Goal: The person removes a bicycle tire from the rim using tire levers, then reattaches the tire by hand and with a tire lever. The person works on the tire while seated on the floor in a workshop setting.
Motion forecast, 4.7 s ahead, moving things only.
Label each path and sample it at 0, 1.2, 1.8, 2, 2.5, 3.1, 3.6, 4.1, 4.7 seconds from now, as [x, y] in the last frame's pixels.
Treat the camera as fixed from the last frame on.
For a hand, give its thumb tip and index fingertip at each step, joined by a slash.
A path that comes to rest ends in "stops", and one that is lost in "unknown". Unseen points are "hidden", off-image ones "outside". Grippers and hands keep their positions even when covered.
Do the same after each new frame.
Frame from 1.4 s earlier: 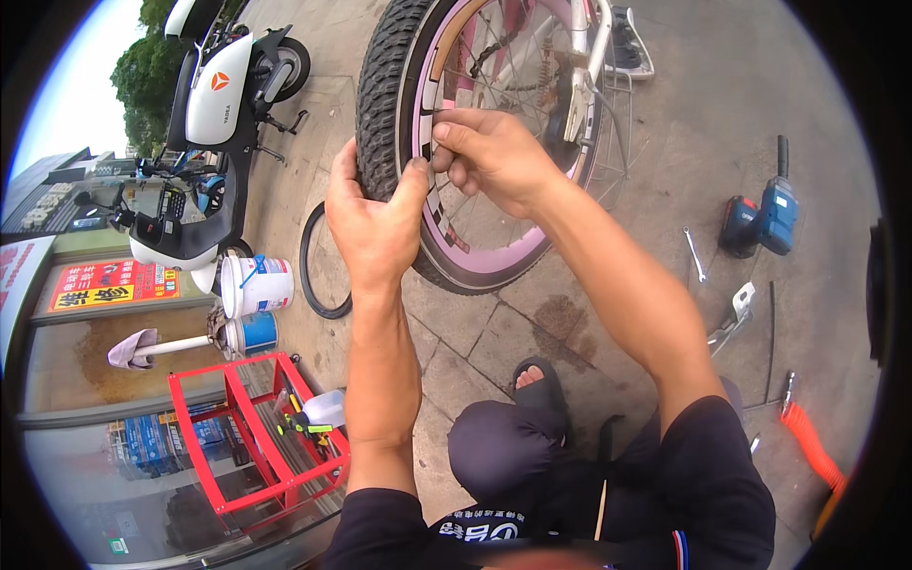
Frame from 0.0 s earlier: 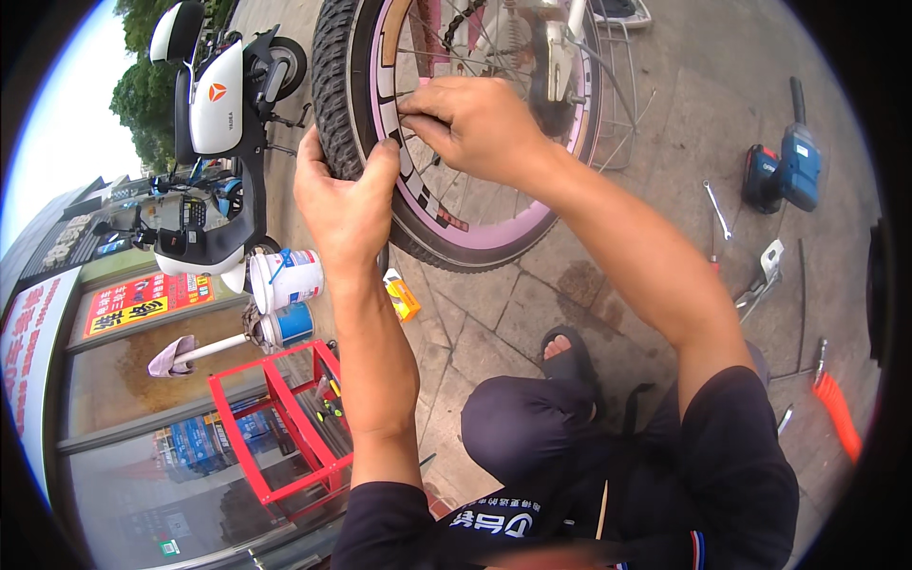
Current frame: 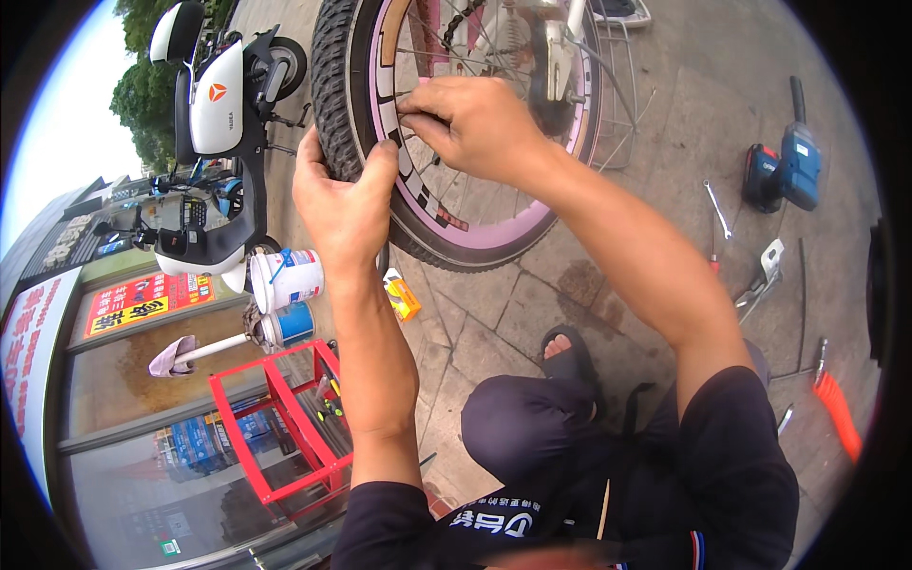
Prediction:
bicycle wheel with black knobby tire and pink rim: [445, 107] [451, 107] [456, 107] [457, 106] [453, 110] [450, 140] [454, 138] [462, 101] [461, 97]
left hand: [386, 140]/[353, 117] [411, 187]/[377, 164] [406, 183]/[372, 163] [407, 185]/[372, 164] [422, 210]/[390, 183] [472, 239]/[449, 220] [511, 239]/[495, 225] [337, 10]/[313, 49] [373, 58]/[311, 65]
right hand: [409, 123]/[405, 108] [410, 124]/[407, 108] [396, 122]/[400, 115] [396, 127]/[398, 116] [412, 129]/[406, 121] [414, 125]/[409, 122] [416, 122]/[416, 114] [416, 129]/[420, 121] [405, 130]/[406, 122]

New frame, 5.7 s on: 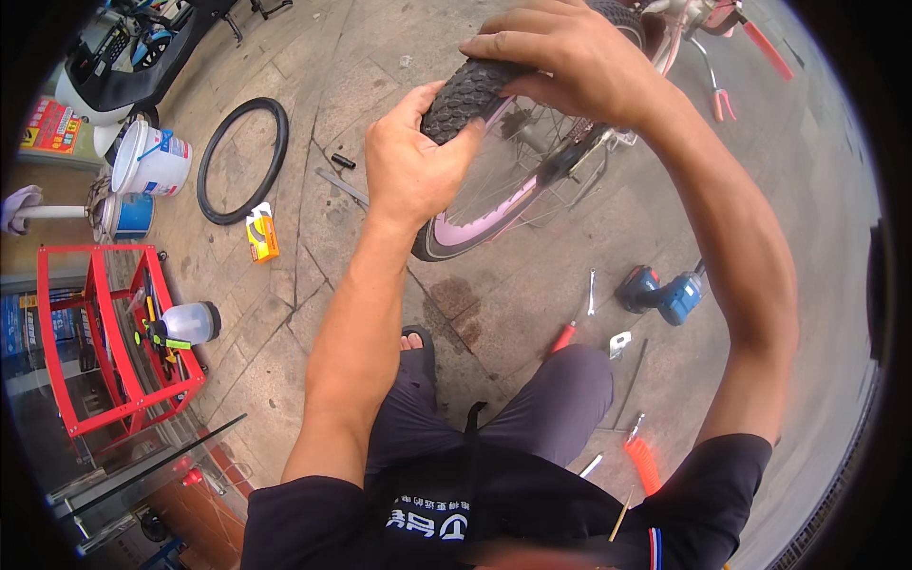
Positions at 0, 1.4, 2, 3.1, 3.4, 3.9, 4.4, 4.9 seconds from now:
bicycle wheel with black knobby tire and pink rim: [506, 125] [488, 117] [487, 117] [505, 113] [509, 115] [498, 108] stops
left hand: [473, 119]/[458, 90] [474, 126]/[441, 85] [478, 120]/[449, 82] [438, 120]/[414, 86] [450, 126]/[418, 86] [466, 123]/[436, 85] [474, 125]/[450, 87] [468, 119]/[437, 78]
right hand: [521, 91]/[477, 48] [508, 88]/[467, 42] [511, 75]/[488, 23] [482, 67]/[482, 27] [501, 82]/[487, 41] [494, 88]/[481, 21] [516, 83]/[480, 35] [510, 84]/[492, 46]

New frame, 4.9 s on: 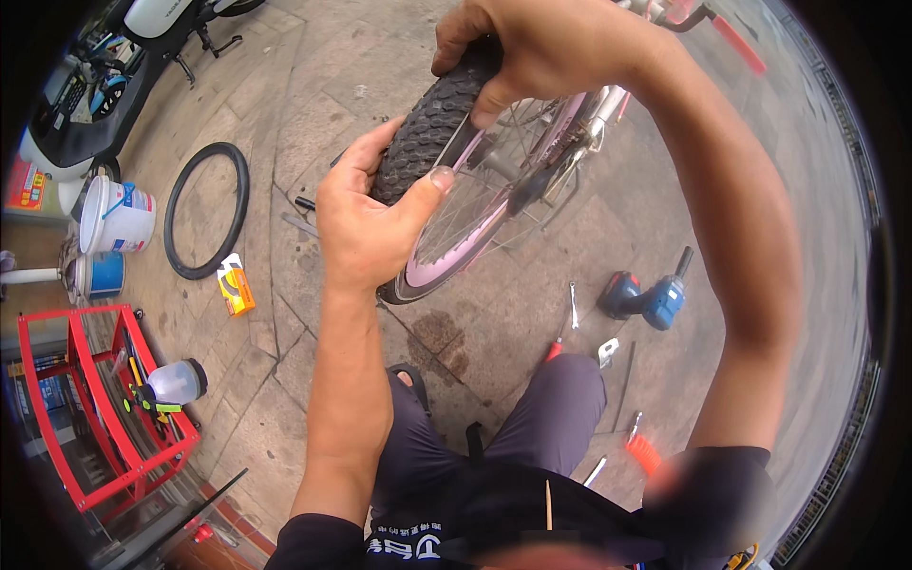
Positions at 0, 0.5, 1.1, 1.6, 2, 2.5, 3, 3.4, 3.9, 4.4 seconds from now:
bicycle wheel with black knobby tire and pink rim: [473, 150] [486, 146] [488, 154] [470, 161] [457, 153] [458, 158] [456, 160] stops
left hand: [444, 169]/[405, 122] [451, 176]/[411, 123] [451, 175]/[419, 124] [451, 170]/[425, 122] [446, 171]/[423, 122] [446, 170]/[422, 118] [442, 164]/[431, 125] [424, 166]/[417, 127] [415, 157]/[411, 124] [449, 161]/[404, 145]
right hand: [488, 126]/[465, 83] [551, 80]/[556, 47] [536, 96]/[530, 81] [508, 122]/[448, 69] [492, 120]/[448, 86] [482, 121]/[454, 55] [422, 74]/[469, 64] [406, 131]/[425, 82] [364, 93]/[433, 84] [394, 95]/[442, 66]

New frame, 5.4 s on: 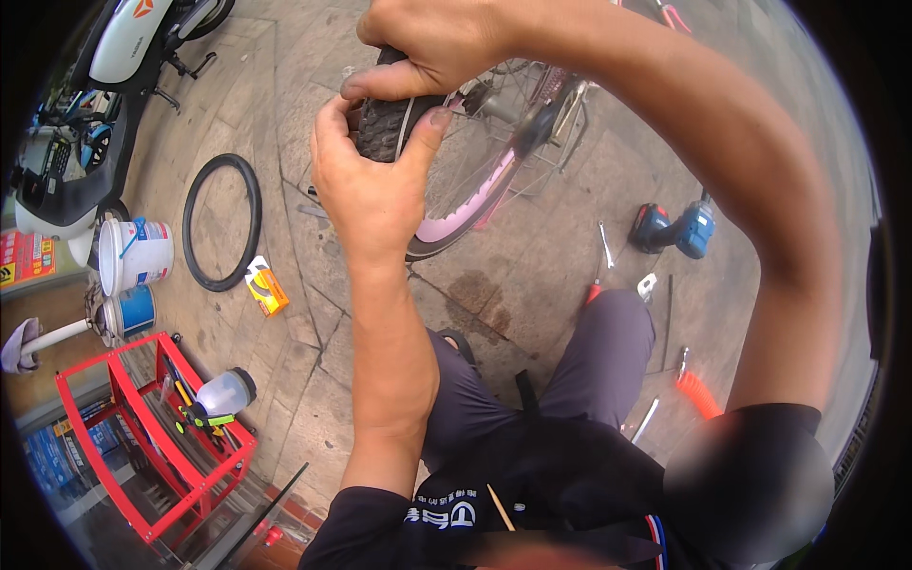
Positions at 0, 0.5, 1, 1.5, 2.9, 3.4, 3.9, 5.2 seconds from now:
bicycle wheel with black knobby tire and pink rim: [453, 121] [452, 117] [449, 118] [459, 117] [464, 124] [465, 133] [468, 135] [455, 116]
left hand: [439, 104]/[374, 99] [435, 98]/[381, 84] [426, 106]/[369, 86] [444, 116]/[403, 90] [457, 144]/[415, 92] [470, 150]/[443, 93] [461, 140]/[430, 93] [438, 114]/[395, 84]
right hand: [364, 89]/[423, 39] [453, 75]/[426, 35] [452, 52]/[426, 19] [477, 58]/[438, 32] [469, 44]/[467, 33] [453, 64]/[446, 51] [485, 73]/[458, 44] [461, 57]/[428, 31]

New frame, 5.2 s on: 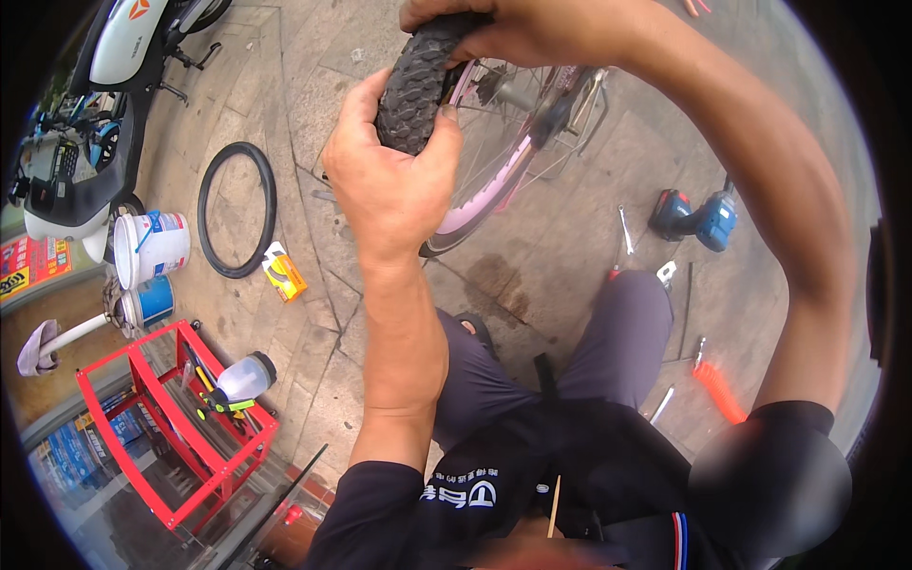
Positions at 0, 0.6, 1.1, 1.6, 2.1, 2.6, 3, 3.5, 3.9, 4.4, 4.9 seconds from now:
bicycle wheel with black knobby tire and pink rim: [463, 111] [455, 112] [476, 120] [488, 115] [485, 103] [487, 106] [472, 119] [475, 132] [472, 119] [473, 127] [483, 137]
left hand: [445, 109]/[399, 77] [459, 117]/[402, 73] [460, 131]/[415, 85] [472, 122]/[423, 84] [465, 53]/[407, 51] [470, 61]/[399, 55] [449, 91]/[361, 70] [439, 147]/[360, 123] [453, 25]/[375, 10] [461, 69]/[348, 54] [464, 138]/[400, 99]
right hand: [466, 49]/[427, 22] [499, 61]/[443, 25] [502, 54]/[462, 32] [449, 33]/[444, 10] [492, 65]/[467, 71] [488, 13]/[440, 63] [488, 5]/[430, 45] [464, 41]/[420, 75] [461, 20]/[421, 49] [460, 30]/[418, 62] [446, 109]/[465, 87]

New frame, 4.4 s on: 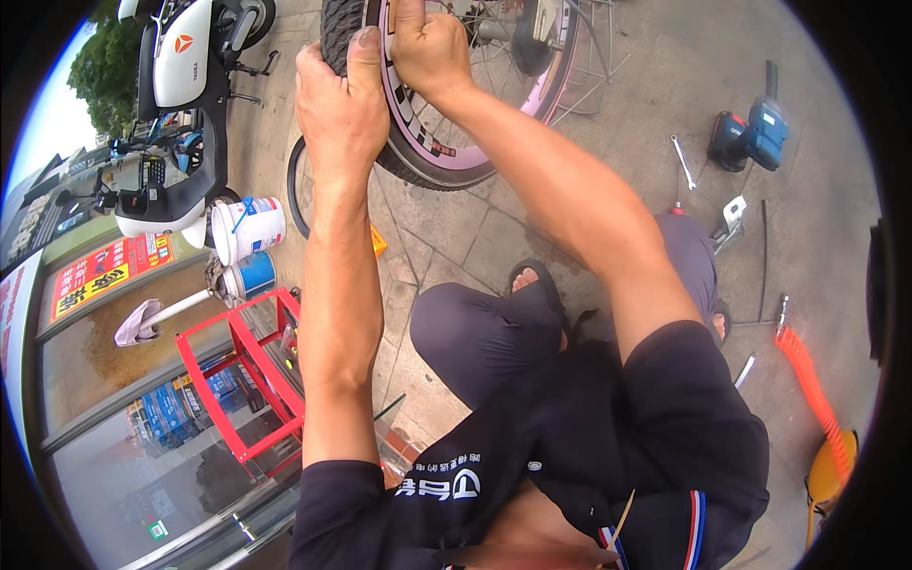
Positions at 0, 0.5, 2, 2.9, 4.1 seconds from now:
bicycle wheel with black knobby tire and pink rim: [442, 68] [444, 73] [437, 95] [442, 89] [439, 83]
left hand: [375, 30]/[320, 46] [410, 77]/[368, 64] [408, 115]/[380, 97] [420, 106]/[381, 84] [408, 99]/[384, 85]
right hand: outside/[393, 32] [405, 60]/[415, 39] [406, 100]/[420, 60] [435, 65]/[440, 49] [421, 78]/[418, 65]

